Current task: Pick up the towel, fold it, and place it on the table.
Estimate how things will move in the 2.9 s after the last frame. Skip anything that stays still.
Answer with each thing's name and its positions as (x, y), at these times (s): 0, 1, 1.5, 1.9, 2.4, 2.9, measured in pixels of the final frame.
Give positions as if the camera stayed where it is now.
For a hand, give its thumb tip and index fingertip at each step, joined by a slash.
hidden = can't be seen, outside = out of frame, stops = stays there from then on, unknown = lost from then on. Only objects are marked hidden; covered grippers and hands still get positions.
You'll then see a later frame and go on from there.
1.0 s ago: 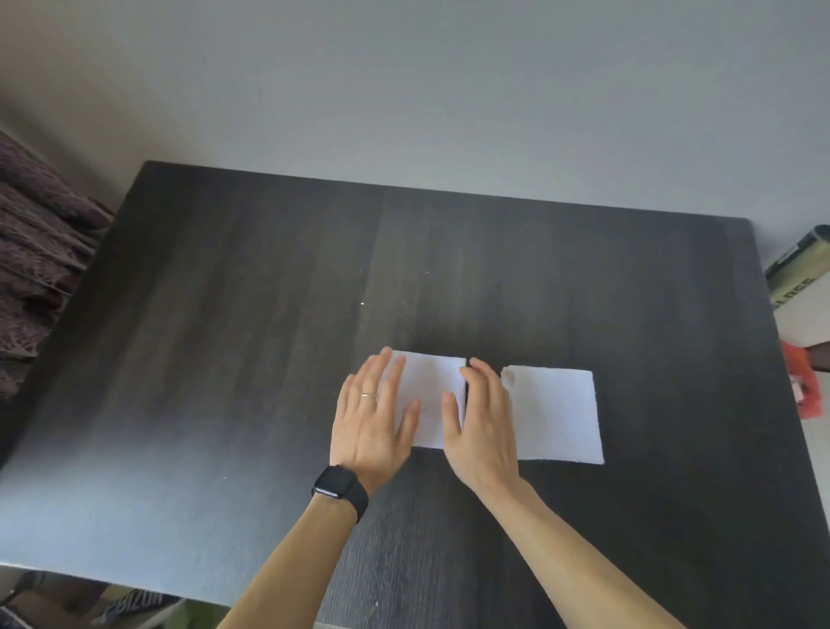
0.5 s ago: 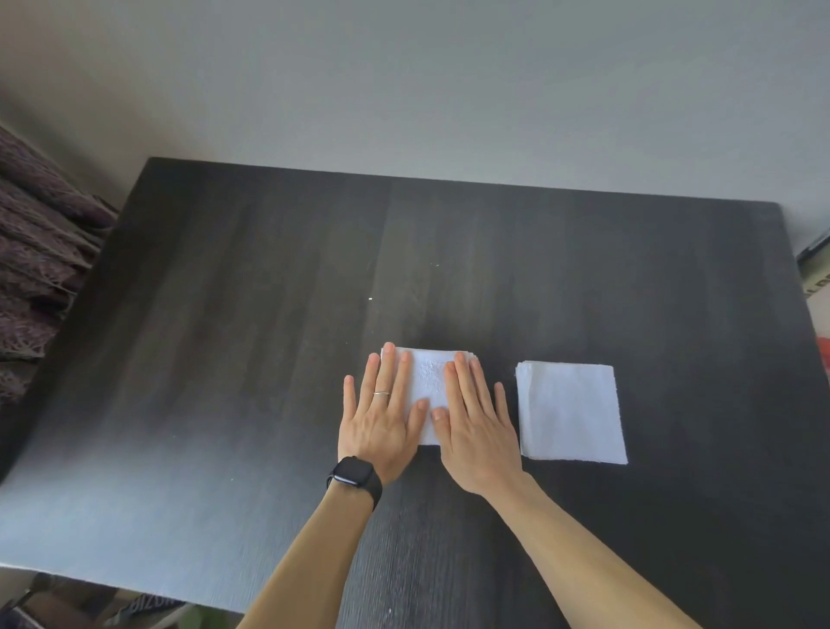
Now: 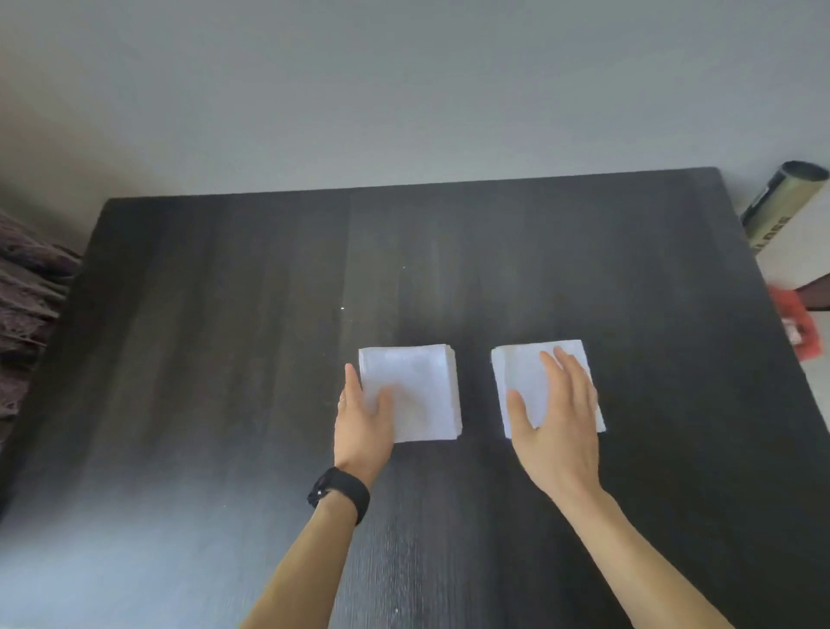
folded white towel: (410, 393) (460, 391) (465, 388) (531, 332) (586, 206) (597, 183)
folded white towel: (546, 388) (550, 389) (550, 388) (608, 338) (651, 216) (660, 191)
left hand: (384, 387)/(357, 355) (457, 379)/(401, 349) (458, 452)/(463, 389) (521, 378)/(529, 329) (574, 242)/(584, 204) (583, 219)/(594, 175)
right hand: (514, 392)/(547, 353) (576, 403)/(605, 375) (567, 454)/(585, 406) (634, 387)/(640, 353) (674, 251)/(679, 221) (681, 229)/(688, 199)

